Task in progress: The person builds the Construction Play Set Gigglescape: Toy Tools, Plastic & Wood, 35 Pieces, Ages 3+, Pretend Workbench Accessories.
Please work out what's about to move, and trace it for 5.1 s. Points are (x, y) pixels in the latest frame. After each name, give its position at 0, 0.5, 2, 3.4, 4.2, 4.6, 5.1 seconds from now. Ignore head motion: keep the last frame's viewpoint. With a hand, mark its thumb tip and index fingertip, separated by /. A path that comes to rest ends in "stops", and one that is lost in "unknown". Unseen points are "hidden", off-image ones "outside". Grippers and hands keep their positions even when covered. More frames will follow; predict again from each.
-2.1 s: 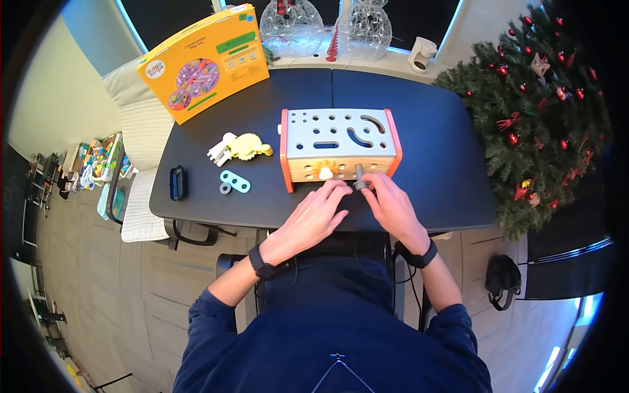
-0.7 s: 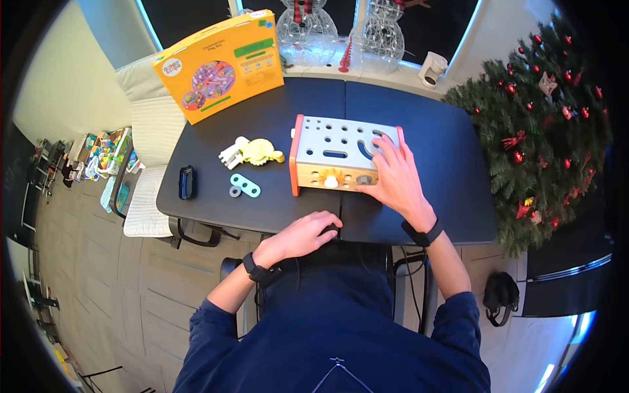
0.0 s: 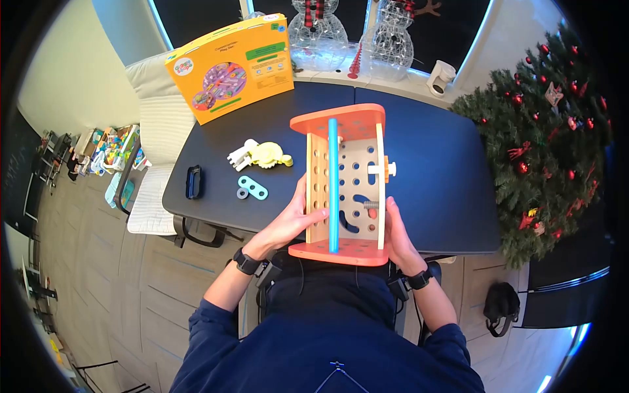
gray toy bolt: (371, 204) (365, 216) (357, 217) stops
gray toy nut: (243, 194) (243, 194) (330, 192) (360, 211) stops
left hand: (329, 212)/(315, 170) (321, 218)/(317, 181) (329, 202)/(332, 188) (352, 222)/(354, 208) (353, 219)/(345, 208) (352, 221)/(341, 215) (352, 216)/(346, 211)
right hand: (389, 197)/(365, 204) (384, 208)/(374, 216) (371, 210)/(371, 209) (368, 212)/(371, 214) stops

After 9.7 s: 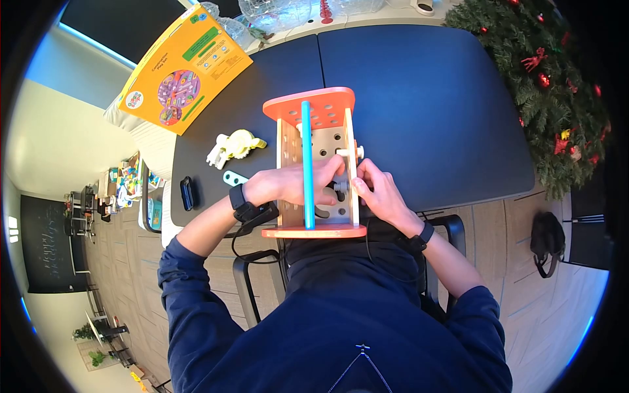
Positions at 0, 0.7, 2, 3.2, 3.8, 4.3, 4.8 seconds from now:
wooden toy toolbox workbench with red ends: (316, 163) (315, 163) (314, 163) (317, 161) (309, 149) (303, 119) (296, 131)
gray toy bolt: (346, 186) hidden hidden (343, 183) (352, 172) (343, 150) (335, 154)
gray toy nut: (341, 186) hidden hidden (348, 183) (357, 169) hidden hidden
left hand: (340, 187)/(336, 180) (341, 192)/(338, 178) (344, 188)/(341, 184) (286, 168)/(302, 156) (306, 147)/(311, 143) (309, 163)/(315, 142) (294, 213)/(306, 211)
right hand: (350, 179)/(362, 182) (351, 179)/(362, 181) (358, 175)/(360, 181) (360, 172)/(362, 178) (363, 160)/(363, 160) (357, 166)/(328, 131) (345, 163)/(313, 155)

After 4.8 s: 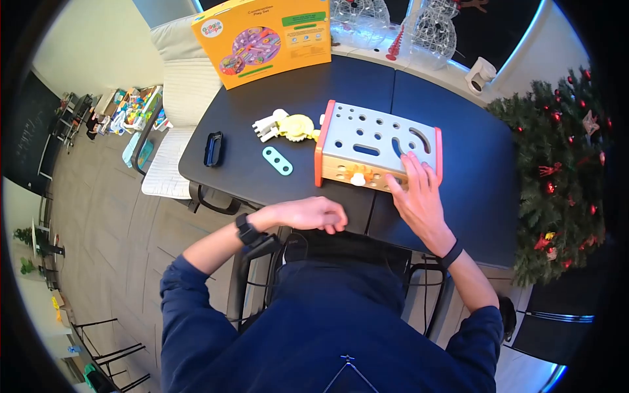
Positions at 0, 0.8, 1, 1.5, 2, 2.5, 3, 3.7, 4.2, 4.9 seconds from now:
gray toy bolt: (411, 181) (393, 182) stops
white toy bolt: (279, 116) (279, 116) (278, 116) (420, 146) (431, 153) (428, 160) (429, 162) (430, 157) stops
left hand: (337, 215)/(345, 217) (271, 135)/(273, 128) (278, 117)/(274, 111) (421, 153)/(421, 135) (431, 161)/(431, 145) (414, 152)/(437, 132) (418, 156)/(439, 136) (428, 172)/(442, 130) (425, 169)/(442, 125) (424, 167)/(439, 119)
right hand: (401, 190)/(387, 173) (403, 195)/(404, 172) (416, 192)/(417, 173) (454, 164)/(445, 151) (449, 165)/(437, 152) (449, 164)/(438, 158) (449, 165)/(435, 157) (439, 163)/(439, 153) (437, 162)/(437, 154) (424, 155)/(436, 150)

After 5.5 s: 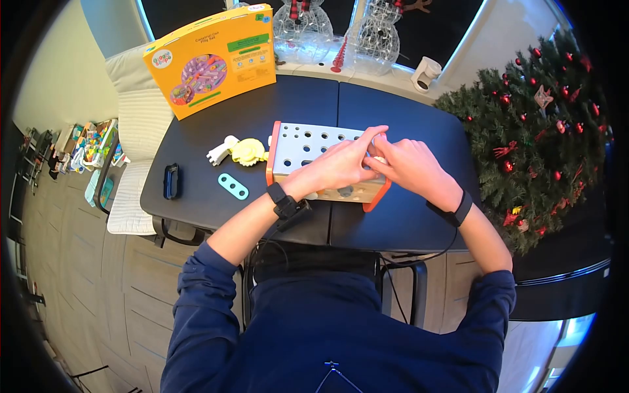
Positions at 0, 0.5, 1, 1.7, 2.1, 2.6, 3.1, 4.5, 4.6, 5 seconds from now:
right hand: (372, 161)/(381, 153) (379, 171)/(380, 163) (378, 171)/(380, 160) (378, 163)/(380, 154) (379, 168)/(379, 158) (378, 171)/(379, 162) (376, 164)/(379, 153) (379, 165)/(378, 161) (378, 167)/(379, 158) (379, 173)/(378, 167)

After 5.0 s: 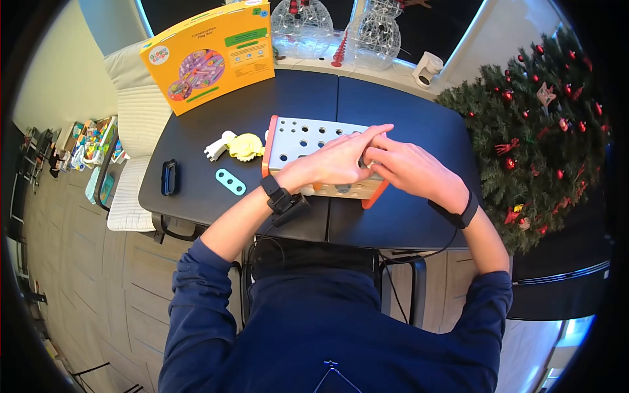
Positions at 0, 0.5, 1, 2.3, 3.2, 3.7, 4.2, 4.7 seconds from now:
left hand: (371, 174)/(389, 127) (374, 177)/(386, 126) (372, 174)/(389, 125) (371, 173)/(386, 114) (355, 167)/(384, 116) (348, 147)/(373, 120) (233, 164)/(246, 152) (223, 188)/(227, 175)
right hand: (377, 169)/(376, 162) (374, 159)/(378, 152) (371, 164)/(375, 155) (373, 163)/(374, 153) (368, 158)/(376, 159) (369, 159)/(382, 164) (392, 176)/(397, 174) (369, 183)/(357, 162)

